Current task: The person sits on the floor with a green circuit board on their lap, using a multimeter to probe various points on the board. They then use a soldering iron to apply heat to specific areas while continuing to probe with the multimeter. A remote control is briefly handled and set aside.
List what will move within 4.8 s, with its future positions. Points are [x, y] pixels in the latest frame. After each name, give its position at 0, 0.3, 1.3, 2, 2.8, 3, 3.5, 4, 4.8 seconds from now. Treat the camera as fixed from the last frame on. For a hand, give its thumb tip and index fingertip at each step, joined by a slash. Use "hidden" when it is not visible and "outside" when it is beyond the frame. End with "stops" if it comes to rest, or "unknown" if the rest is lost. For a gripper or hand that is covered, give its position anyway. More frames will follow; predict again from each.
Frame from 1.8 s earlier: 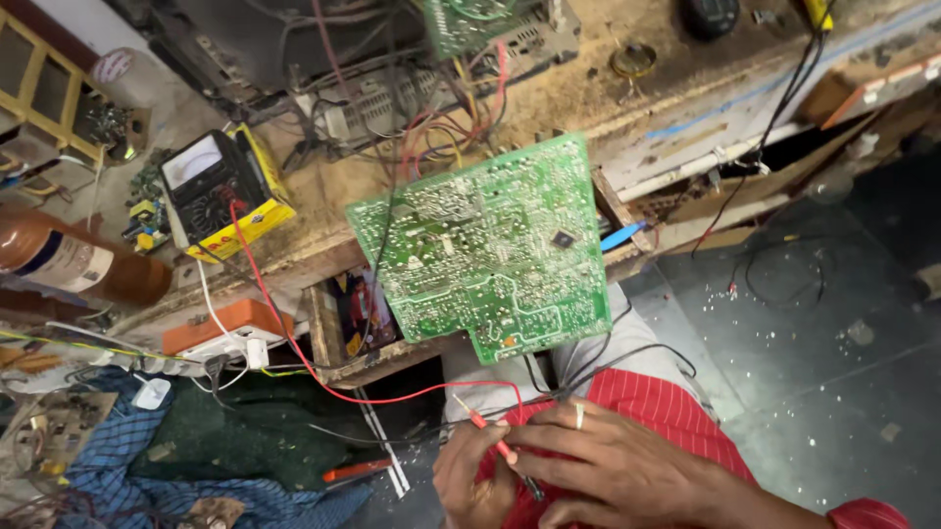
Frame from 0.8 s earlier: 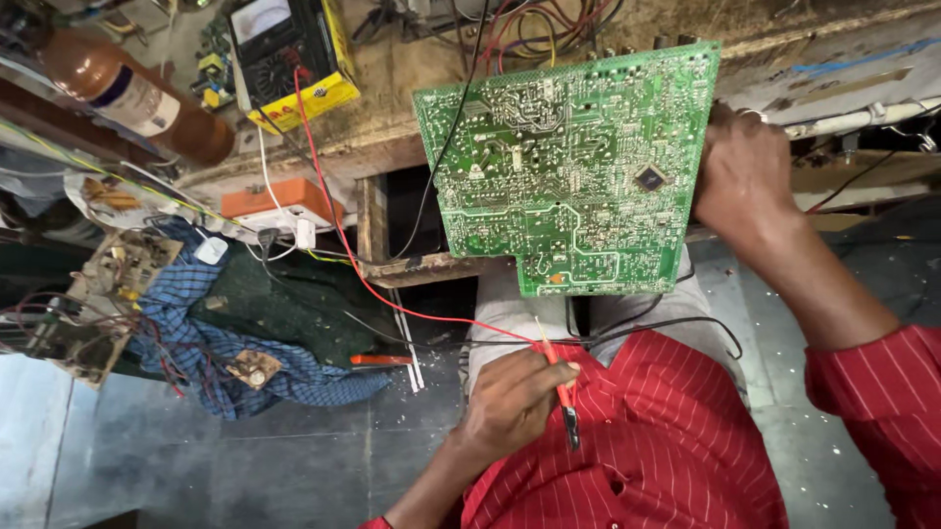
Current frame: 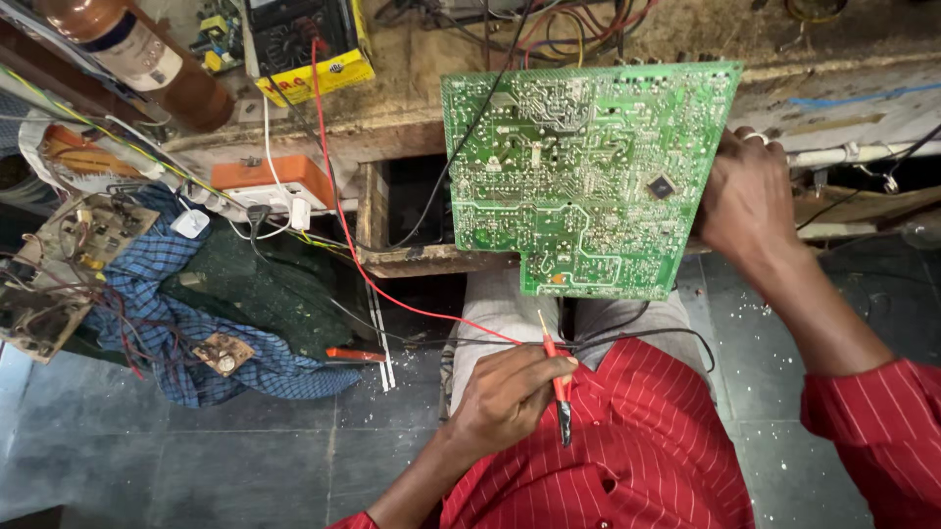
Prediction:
red multimeter probe: [557, 382] [558, 381] [559, 383] [555, 389] [555, 398] [557, 392] [552, 375] [522, 330] [523, 337]
dark remote control with pale buttons: hidden hidden hidden [722, 377] [695, 411] [698, 420] [693, 424] [687, 411] [677, 409]
left hand: [555, 374]/[572, 359] [555, 375]/[570, 359] [557, 377]/[568, 356] [559, 379]/[568, 364] [580, 403]/[576, 366] [583, 396]/[577, 362] [576, 372]/[582, 345] [547, 319]/[553, 290] [549, 331]/[554, 301]
right hand: [690, 198]/[701, 171] [691, 203]/[711, 177] [738, 194]/[738, 173] [722, 423]/[710, 353] [682, 384]/[665, 358] [672, 380]/[649, 357] [682, 379]/[663, 347] [668, 360]/[645, 341] [655, 359]/[630, 343]

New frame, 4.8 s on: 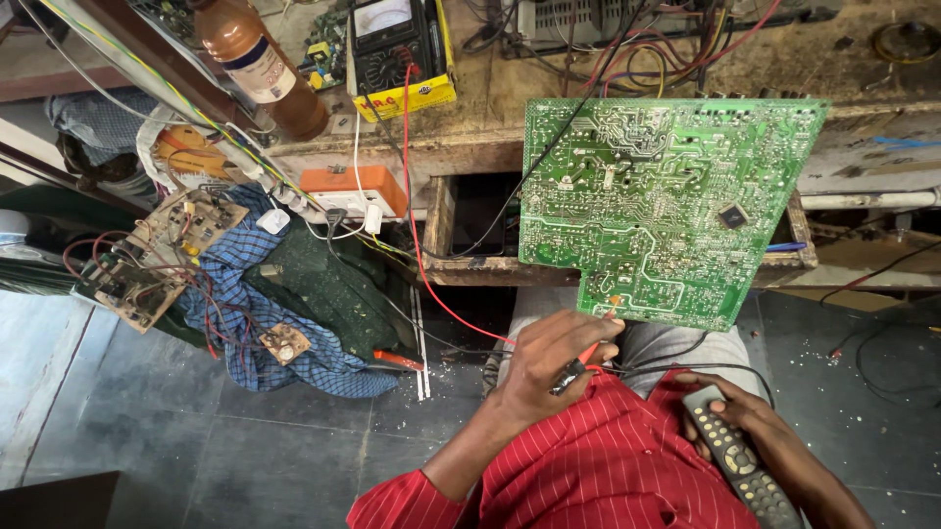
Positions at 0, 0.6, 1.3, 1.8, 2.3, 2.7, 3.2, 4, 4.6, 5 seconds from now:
red multimeter probe: [582, 360] [579, 358] [469, 292] [335, 213] [313, 119] [383, 15] [380, 70] [375, 162] [600, 246] [614, 233]
dark remote control with pale buttons: [738, 457] [754, 428] [729, 403] [726, 403] [724, 397] [723, 386] [722, 396] [721, 413] stops
left hand: [609, 357]/[618, 328] [599, 359]/[613, 325] [499, 270]/[494, 254] [363, 183]/[359, 166] [352, 83]/[344, 73] [400, 13]/outside unknown
right hand: [715, 401]/[687, 382] [759, 367]/[729, 347] [730, 353]/[705, 342] [724, 347]/[697, 339] [718, 342]/[691, 334] [716, 332]/[688, 315] [720, 342]/[693, 334] [724, 366]/[702, 361] stops

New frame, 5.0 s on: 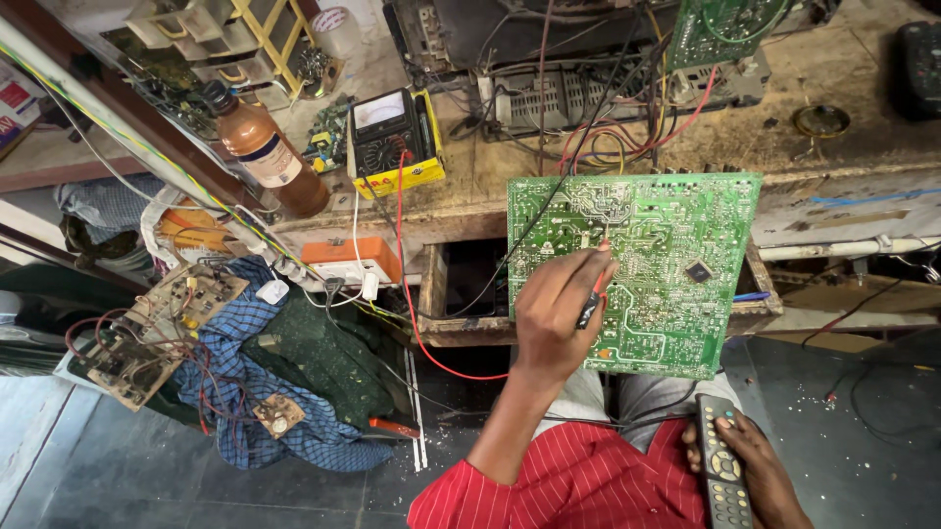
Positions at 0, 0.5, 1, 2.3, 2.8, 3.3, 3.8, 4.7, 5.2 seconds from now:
red multimeter probe: [594, 295] [595, 287] [595, 286] [589, 272] [591, 271] [592, 273] [596, 280] [598, 277] [598, 268]
dark remote control with pale buttons: [722, 463] [723, 462] [722, 463] [724, 465] [724, 458] [723, 460] [722, 461] [722, 448] [716, 416]
left hand: [605, 285]/[606, 253] [603, 280]/[604, 247] [604, 283]/[602, 251] [600, 271]/[598, 238] [599, 269]/[598, 235] [601, 271]/[599, 237] [608, 269]/[606, 240] stops
right hand: [716, 415]/[696, 412] [717, 416]/[696, 411] [715, 415]/[694, 413] [716, 415]/[696, 412] [715, 408]/[689, 407] [712, 405]/[688, 408] [713, 409]/[689, 407] [706, 396]/[680, 384] [687, 384]/[661, 386]

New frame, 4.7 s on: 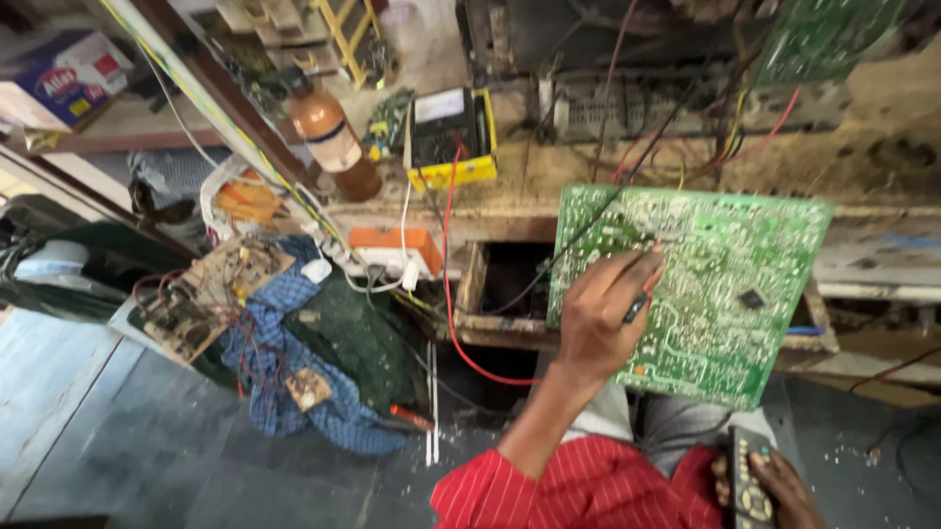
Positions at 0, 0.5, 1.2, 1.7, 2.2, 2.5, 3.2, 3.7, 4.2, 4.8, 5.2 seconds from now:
red multimeter probe: [643, 294] [646, 287] [644, 436] [618, 487] [619, 462] [619, 457] [633, 450] [620, 453] stops
dark remote control with pale buttons: [753, 488] [752, 456] [752, 450] [752, 482] [752, 488] [753, 490] [708, 450] [859, 458] [864, 339] [815, 312] [823, 317]
left hand: [652, 287]/[657, 255] [655, 281]/[659, 250] [674, 429]/[671, 406] [606, 489]/[634, 471] [612, 468]/[628, 452] [619, 464]/[630, 447] [639, 453]/[649, 438] [629, 453]/[643, 437] [611, 459]/[629, 443] [633, 452]/[653, 429] [628, 449]/[650, 431]
right hand: [741, 431]/[713, 415] [722, 416]/[692, 414] [728, 418]/[702, 407] [747, 439]/[722, 418] [746, 438]/[721, 424] [746, 438]/[723, 425] [748, 419]/[732, 401] [842, 425]/[851, 395] [873, 341]/[870, 322] [806, 277]/[806, 261] [861, 321]/[852, 305]

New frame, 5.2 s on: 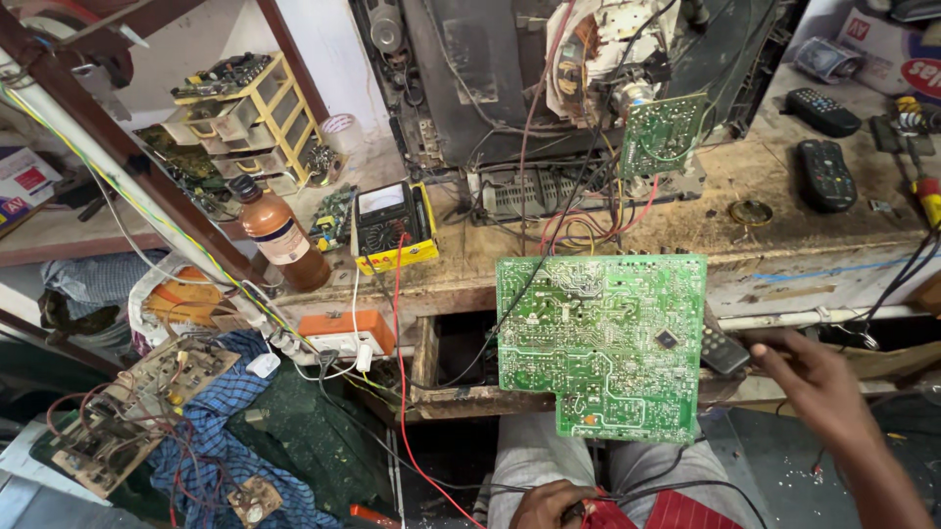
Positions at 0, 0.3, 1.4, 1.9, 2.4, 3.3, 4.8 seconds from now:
red multimeter probe: [584, 507] [584, 507] [590, 499] [574, 480] stops
black power plug with cord: [326, 357] [326, 357] [326, 357] [326, 357] [308, 384] [325, 362] [328, 365]
left hand: [592, 508]/[609, 484] [595, 505]/[606, 484] [580, 517]/[593, 491] [302, 374]/[291, 375] [322, 347]/[321, 366] [322, 334]/[335, 345] [322, 344]/[336, 349]
right hand: [755, 351]/[747, 338] [803, 384]/[792, 371] unknown

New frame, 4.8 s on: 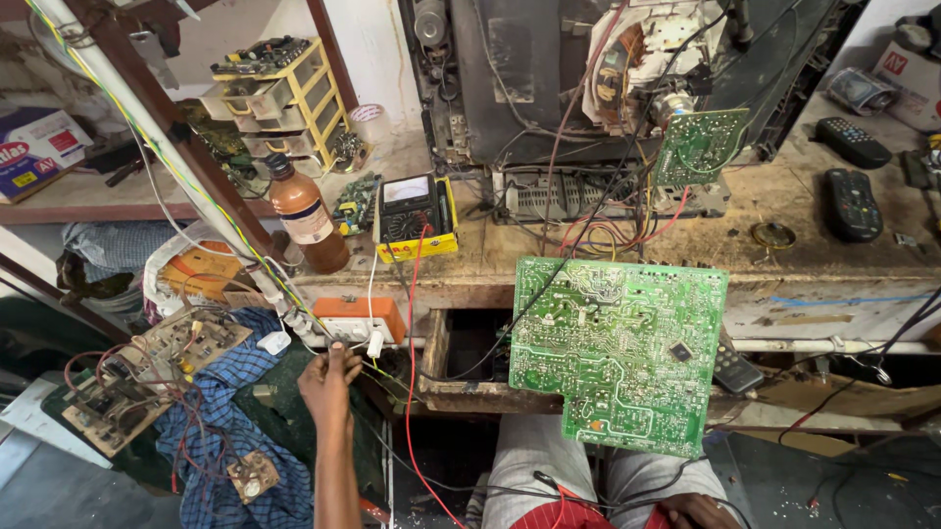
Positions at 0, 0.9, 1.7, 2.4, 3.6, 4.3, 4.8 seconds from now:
black power plug with cord: [337, 350] hidden outside stops
left hand: [334, 328]/[347, 335] outside [606, 323]/[606, 307] [615, 355]/[611, 311] stops
right hand: [637, 489]/[632, 478] [665, 511]/[657, 496] [669, 516]/[662, 500] stops

